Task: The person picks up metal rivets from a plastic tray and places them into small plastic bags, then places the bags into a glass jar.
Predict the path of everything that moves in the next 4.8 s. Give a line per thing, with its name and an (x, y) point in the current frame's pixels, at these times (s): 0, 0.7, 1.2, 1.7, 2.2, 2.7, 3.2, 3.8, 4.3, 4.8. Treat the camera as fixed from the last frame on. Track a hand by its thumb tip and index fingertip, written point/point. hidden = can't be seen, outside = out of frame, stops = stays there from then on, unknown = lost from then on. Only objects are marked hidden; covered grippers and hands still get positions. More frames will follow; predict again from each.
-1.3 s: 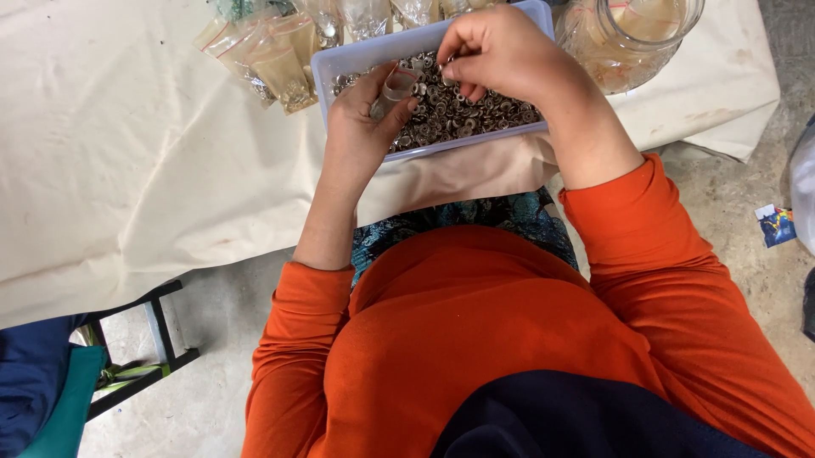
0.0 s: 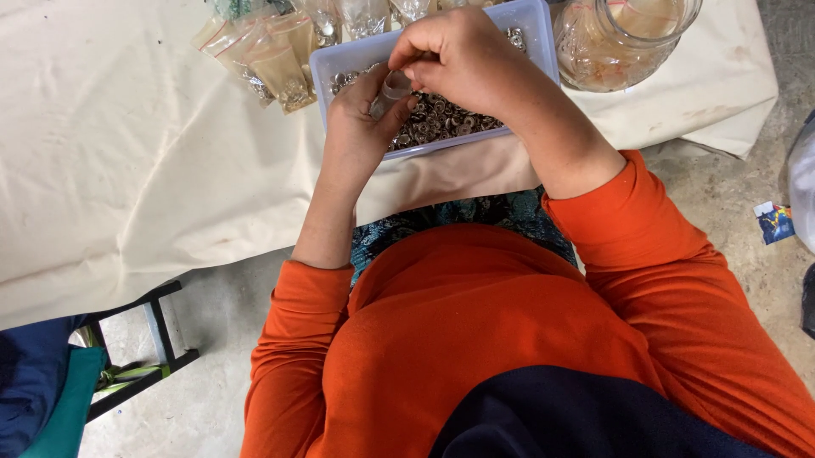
small clear zip bag: (391, 94) (387, 89) (396, 90) (399, 97) (404, 96) (404, 99) (404, 98) (415, 98) (412, 120) (274, 138)
small metal rivet: hidden hidden (416, 63) (424, 85) (419, 71) hidden hidden hidden hidden hidden
left hand: (412, 100)/(402, 68) (405, 95)/(390, 59) (415, 101)/(404, 65) (417, 104)/(403, 69) (421, 106)/(409, 70) (422, 107)/(411, 71) (422, 107)/(409, 72) (433, 131)/(425, 84) (423, 142)/(431, 115) (290, 150)/(287, 135)
right hand: (408, 69)/(396, 67) (460, 95)/(448, 99) (419, 64)/(412, 58) (421, 75)/(410, 73) (424, 71)/(414, 68) (416, 74)/(415, 77) (425, 63)/(411, 67) (411, 81)/(417, 81) (421, 115)/(438, 116) (464, 178)/(452, 156)

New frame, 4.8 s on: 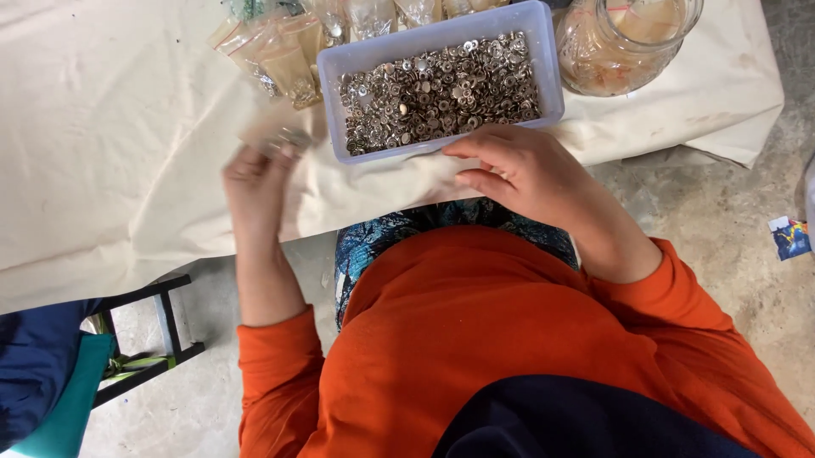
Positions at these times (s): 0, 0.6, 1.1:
small clear zip bag: (279, 131) (259, 83) (267, 86)
left hand: (294, 143)/(292, 129) (269, 105)/(226, 77) (252, 120)/(198, 102)
right hand: (459, 173)/(447, 152) (518, 166)/(506, 155) (682, 16)/(644, 13)

